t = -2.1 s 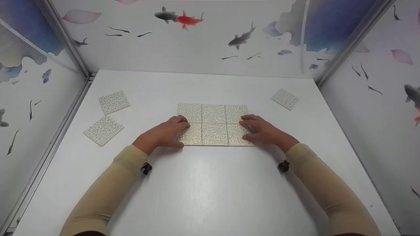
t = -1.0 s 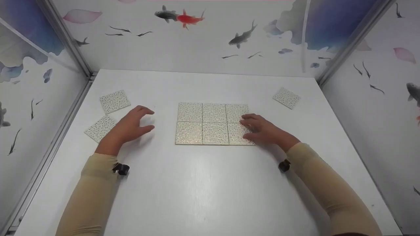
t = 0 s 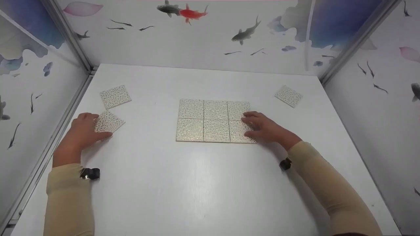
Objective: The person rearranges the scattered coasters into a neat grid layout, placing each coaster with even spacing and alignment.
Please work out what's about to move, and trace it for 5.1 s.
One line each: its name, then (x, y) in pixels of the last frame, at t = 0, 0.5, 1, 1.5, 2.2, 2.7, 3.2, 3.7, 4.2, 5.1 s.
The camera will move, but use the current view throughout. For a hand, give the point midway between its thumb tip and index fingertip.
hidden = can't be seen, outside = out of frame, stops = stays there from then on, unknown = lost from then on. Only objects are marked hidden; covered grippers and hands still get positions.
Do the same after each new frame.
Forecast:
square gold-speckled coaster: (105, 125) (105, 125) (105, 125) (106, 125) (109, 127) (114, 125) (127, 124) (138, 126) (150, 130) (171, 137)
left hand: (110, 126) (107, 127) (108, 130) (108, 131) (111, 132) (117, 131) (129, 130) (139, 132) (149, 135) (171, 142)

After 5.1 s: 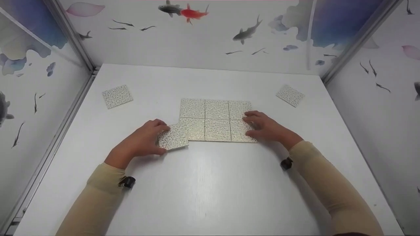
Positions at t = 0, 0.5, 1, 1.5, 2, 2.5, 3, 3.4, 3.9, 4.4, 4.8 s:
square gold-speckled coaster: (173, 136) (184, 145) (190, 148) (190, 149) (189, 151) (190, 153) stops
left hand: (172, 141) (184, 149) (189, 152) stops

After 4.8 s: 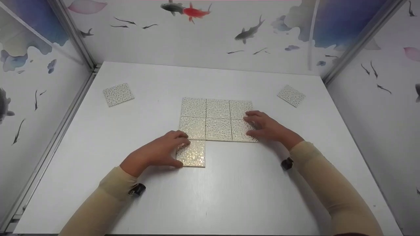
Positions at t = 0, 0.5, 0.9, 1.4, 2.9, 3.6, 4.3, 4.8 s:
square gold-speckled coaster: (119, 94) (119, 94) (119, 94) (119, 94) (121, 93) (123, 95) (134, 97) (150, 102)
left hand: (190, 154) (164, 118) (138, 99) (124, 93) (123, 97) (125, 98) (137, 100) (152, 104)

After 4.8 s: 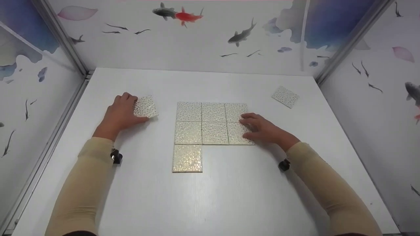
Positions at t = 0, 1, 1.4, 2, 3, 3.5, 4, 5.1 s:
square gold-speckled coaster: (145, 108) (174, 115) (186, 121) (201, 131) (216, 138) (222, 141) (222, 143) (217, 156)
left hand: (147, 110) (176, 118) (188, 123) (203, 132) (218, 140) (223, 143) (224, 145) (220, 158)

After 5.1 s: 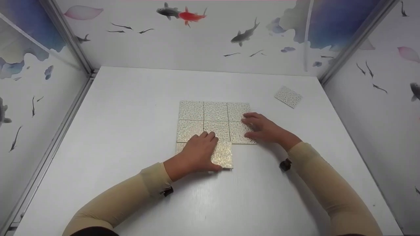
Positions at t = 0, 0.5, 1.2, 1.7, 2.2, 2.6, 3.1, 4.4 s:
left hand: (221, 157) (220, 158) (221, 159) (221, 160) (220, 161) (220, 159) (202, 148) unknown

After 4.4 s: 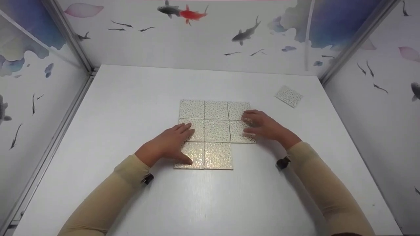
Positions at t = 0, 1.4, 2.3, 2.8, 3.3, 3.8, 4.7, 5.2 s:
square gold-speckled coaster: (289, 96) (288, 96) (286, 98) (280, 106) (268, 114) (258, 126) (248, 145) (248, 148)
right hand: (246, 124) (293, 99) (291, 103) (285, 110) (274, 120) (264, 131) (257, 149) (256, 153)

